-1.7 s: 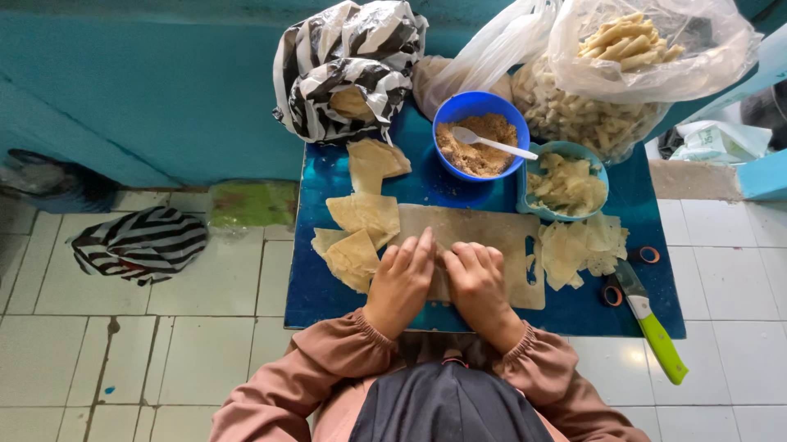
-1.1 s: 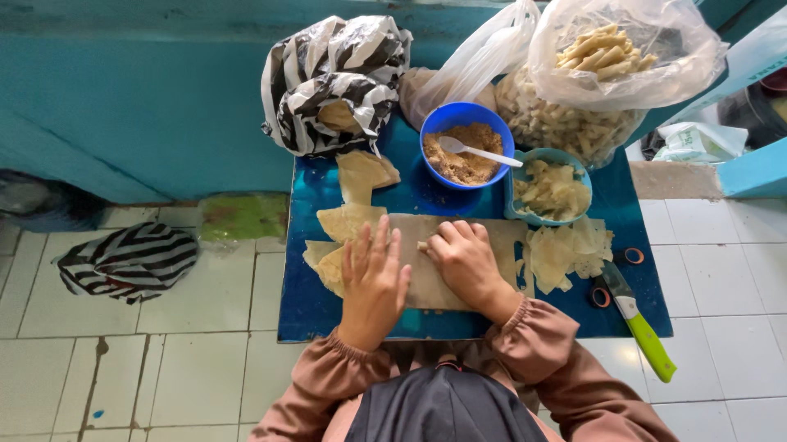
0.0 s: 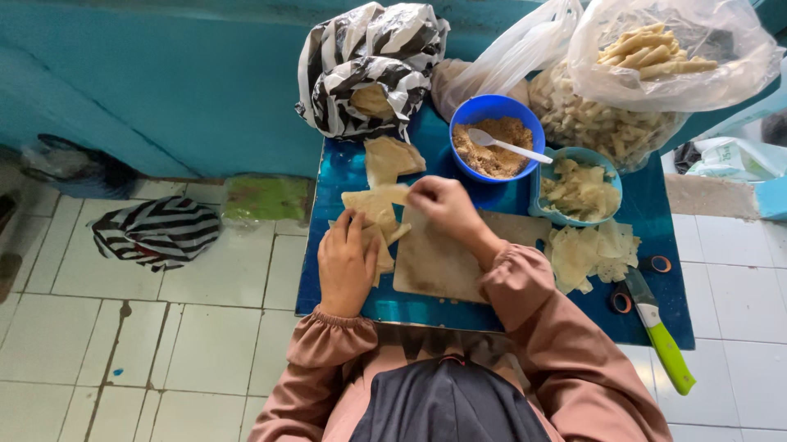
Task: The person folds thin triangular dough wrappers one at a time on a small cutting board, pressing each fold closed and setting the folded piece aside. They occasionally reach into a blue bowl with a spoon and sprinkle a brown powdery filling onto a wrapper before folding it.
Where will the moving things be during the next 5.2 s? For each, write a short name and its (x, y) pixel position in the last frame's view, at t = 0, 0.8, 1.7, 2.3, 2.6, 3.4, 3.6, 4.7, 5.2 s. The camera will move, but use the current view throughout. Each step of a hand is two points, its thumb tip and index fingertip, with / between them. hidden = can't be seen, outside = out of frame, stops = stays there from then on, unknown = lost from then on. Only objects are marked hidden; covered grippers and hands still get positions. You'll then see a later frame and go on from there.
thin triangular dough wrapper: (393, 196) (442, 227) (475, 208) (490, 236) stops
thin triangular dough wrapper: (380, 171) (380, 171) (380, 171) (380, 171) (380, 171) (380, 171) (382, 181) (439, 242) (454, 255)
left hand: (376, 239)/(359, 213) (420, 238)/(426, 232) (402, 242)/(411, 232) (432, 244)/(432, 237) (419, 235)/(419, 225) (391, 180)/(365, 159) (396, 168)/(383, 160) (437, 265)/(443, 262) (435, 262)/(445, 261)
right hand: (409, 197)/(408, 193) (452, 225)/(455, 216) (503, 205)/(502, 205) (461, 237)/(445, 231) (447, 229)/(450, 209) (443, 226)/(445, 207) (440, 228)/(440, 210) (448, 255)/(455, 251) (503, 243)/(495, 242)

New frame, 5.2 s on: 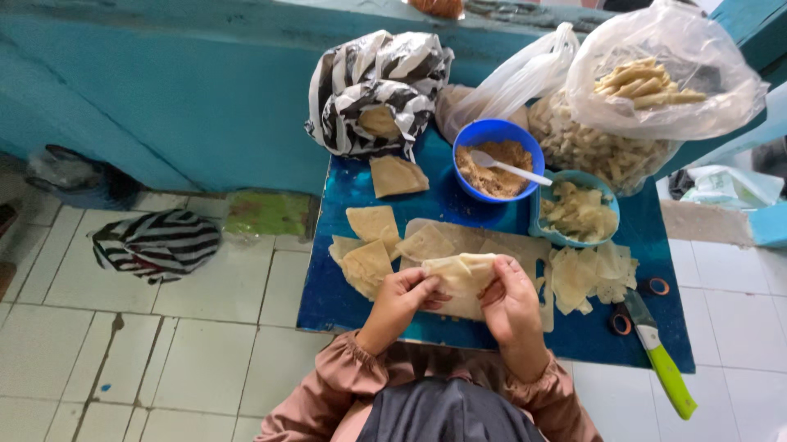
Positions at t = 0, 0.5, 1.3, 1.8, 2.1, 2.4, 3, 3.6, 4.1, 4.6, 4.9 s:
thin triangular dough wrapper: (455, 273) (443, 280) (479, 283) hidden hidden hidden (547, 272) stops
stack of triangular dough wrappers: (397, 176) (397, 176) (397, 176) (397, 176) (397, 176) (404, 174) (386, 194) (455, 328) (464, 323) (455, 316) (461, 321)
left hand: (435, 280)/(445, 279) (430, 282)/(439, 280) (466, 302)/(472, 288) (374, 265)/(370, 257) (380, 237)/(379, 230) (402, 192)/(398, 173) (372, 199)/(372, 185) (440, 327)/(446, 325) (457, 331)/(452, 332) (461, 332)/(458, 306) (447, 318)/(451, 309)
right hand: (502, 262)/(495, 261) (545, 261)/(534, 255) (481, 296)/(476, 274) (518, 272)/(523, 265) (534, 261)/(537, 256) (507, 264)/(510, 261) (490, 275)/(482, 266) (461, 315)/(458, 291) (471, 335)/(465, 322) (465, 325)/(462, 320) (492, 316)/(489, 312)

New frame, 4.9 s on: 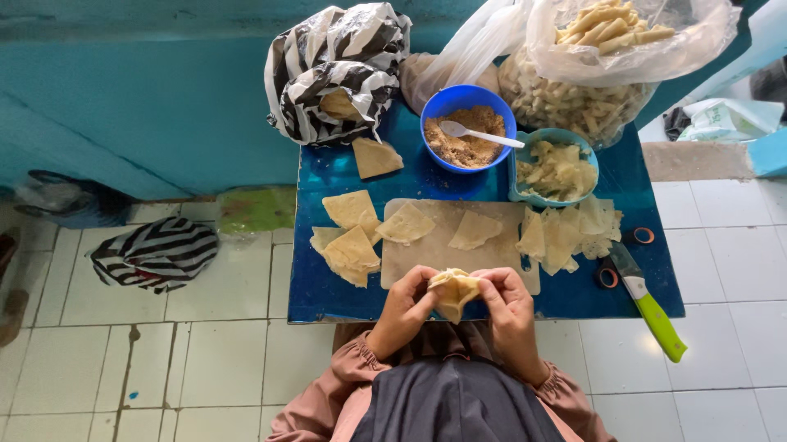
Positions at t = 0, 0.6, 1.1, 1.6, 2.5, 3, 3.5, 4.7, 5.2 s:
stack of triangular dough wrappers: (453, 292) (432, 282) (442, 268) (446, 275) (416, 275) (394, 261) (387, 251) (411, 266) (396, 259)
thin triangular dough wrapper: hidden (495, 266) (494, 241) (511, 243) stops
thin triangular dough wrapper: hidden hidden hidden hidden (421, 265) (411, 237) (409, 232) (407, 224) (407, 224)
left hand: (441, 291)/(444, 281) (421, 278)/(423, 274) (433, 274)/(436, 247) (441, 282)/(447, 257) (418, 276)/(428, 269) (402, 249)/(396, 242) (410, 250)/(393, 249) (410, 270)/(395, 231) (381, 257)/(374, 230)
right hand: (483, 283)/(480, 280) (528, 263)/(521, 259) (491, 259)/(499, 239) (460, 286)/(457, 282) (446, 293)/(436, 276) (429, 248)/(427, 242) (425, 236)/(429, 233) (423, 271)/(421, 264) (472, 233)/(461, 227)

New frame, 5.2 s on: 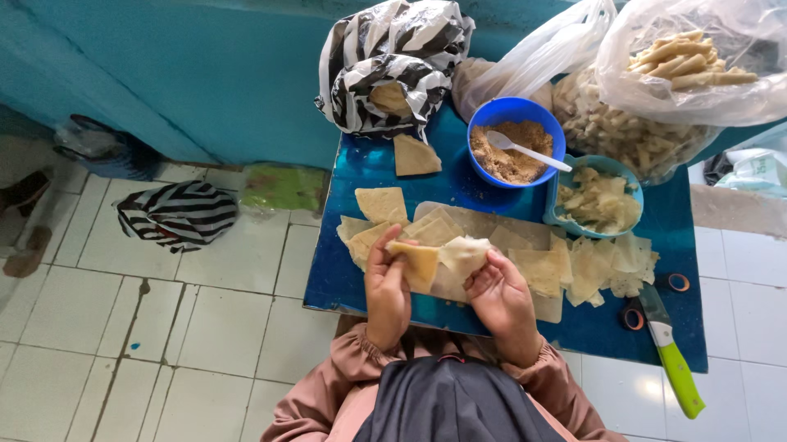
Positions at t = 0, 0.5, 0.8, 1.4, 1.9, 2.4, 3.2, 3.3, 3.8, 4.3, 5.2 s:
stack of triangular dough wrappers: (416, 264) (428, 269) (418, 296) (424, 275) (429, 255) (433, 267) (415, 267) (414, 268) (407, 270) (399, 271) (425, 270)
thin triangular dough wrapper: (464, 254) (443, 266) (448, 269) (433, 247) hidden hidden (433, 240) stops
left hand: (400, 259)/(397, 231) (435, 267)/(441, 263) (435, 267)/(442, 268) (421, 249)/(413, 247) (407, 253)/(420, 223) (430, 265)/(413, 222) (424, 259)/(434, 264) (421, 265)/(432, 264) (430, 270)/(423, 271) (391, 252)/(403, 243) (408, 266)/(396, 221)
right hand: (496, 251)/(485, 243) (460, 285)/(455, 275) (457, 264)/(457, 257) (445, 245)/(450, 237) (420, 274)/(431, 260) (453, 262)/(447, 263) (429, 293)/(423, 281) (443, 285)/(438, 270) (455, 261)/(461, 236) (447, 260)/(446, 252) (469, 255)/(467, 252)

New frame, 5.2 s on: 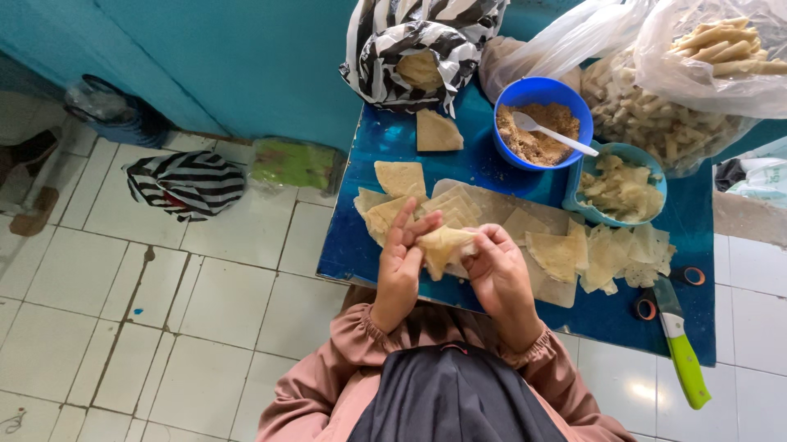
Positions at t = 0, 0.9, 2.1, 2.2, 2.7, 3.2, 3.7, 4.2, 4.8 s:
stack of triangular dough wrappers: (438, 250) (396, 232) (400, 221) (402, 221) (387, 217) stops
thin triangular dough wrapper: (459, 241) (449, 242) (450, 256) stops
left hand: (421, 245)/(412, 198) (380, 222)/(377, 197) (390, 214)/(387, 186) (396, 219)/(393, 194) (411, 236)/(413, 218) stops
right hand: (482, 238)/(480, 236) (459, 268)/(448, 245) (581, 221)/(600, 205) (575, 219)/(590, 204) (568, 207)/(580, 202) (604, 237)/(629, 218) (600, 235)/(629, 216) (763, 195)/(760, 205) outside/(767, 196)

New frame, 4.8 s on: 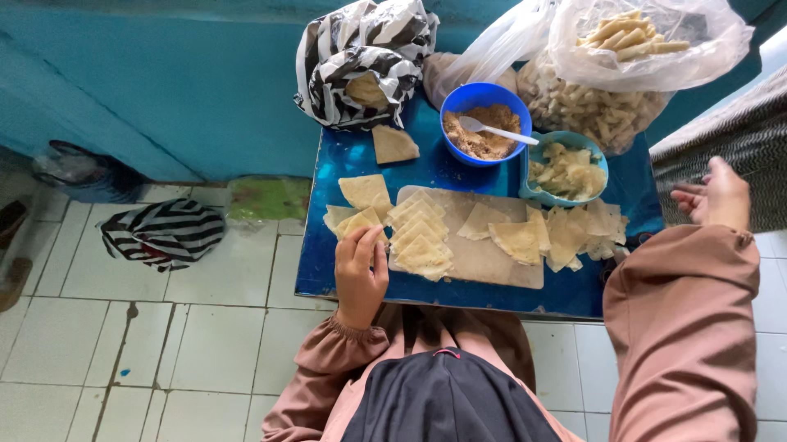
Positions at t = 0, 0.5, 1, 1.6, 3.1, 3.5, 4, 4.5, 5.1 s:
left hand: (380, 244)/(379, 227) (380, 244)/(381, 231) (388, 253)/(388, 242) (385, 254)/(387, 243) (406, 253)/(403, 241) (412, 252)/(405, 234) (411, 253)/(405, 233) (411, 252)/(408, 235) (411, 252)/(398, 238)
right hand: (715, 129)/(699, 157) (735, 121)/(746, 124) (544, 204)/(555, 192) (538, 200)/(540, 189) (460, 256)/(422, 229) (473, 245)/(444, 221) (455, 245)/(413, 228) (476, 237)/(448, 214) (424, 236)/(396, 210)

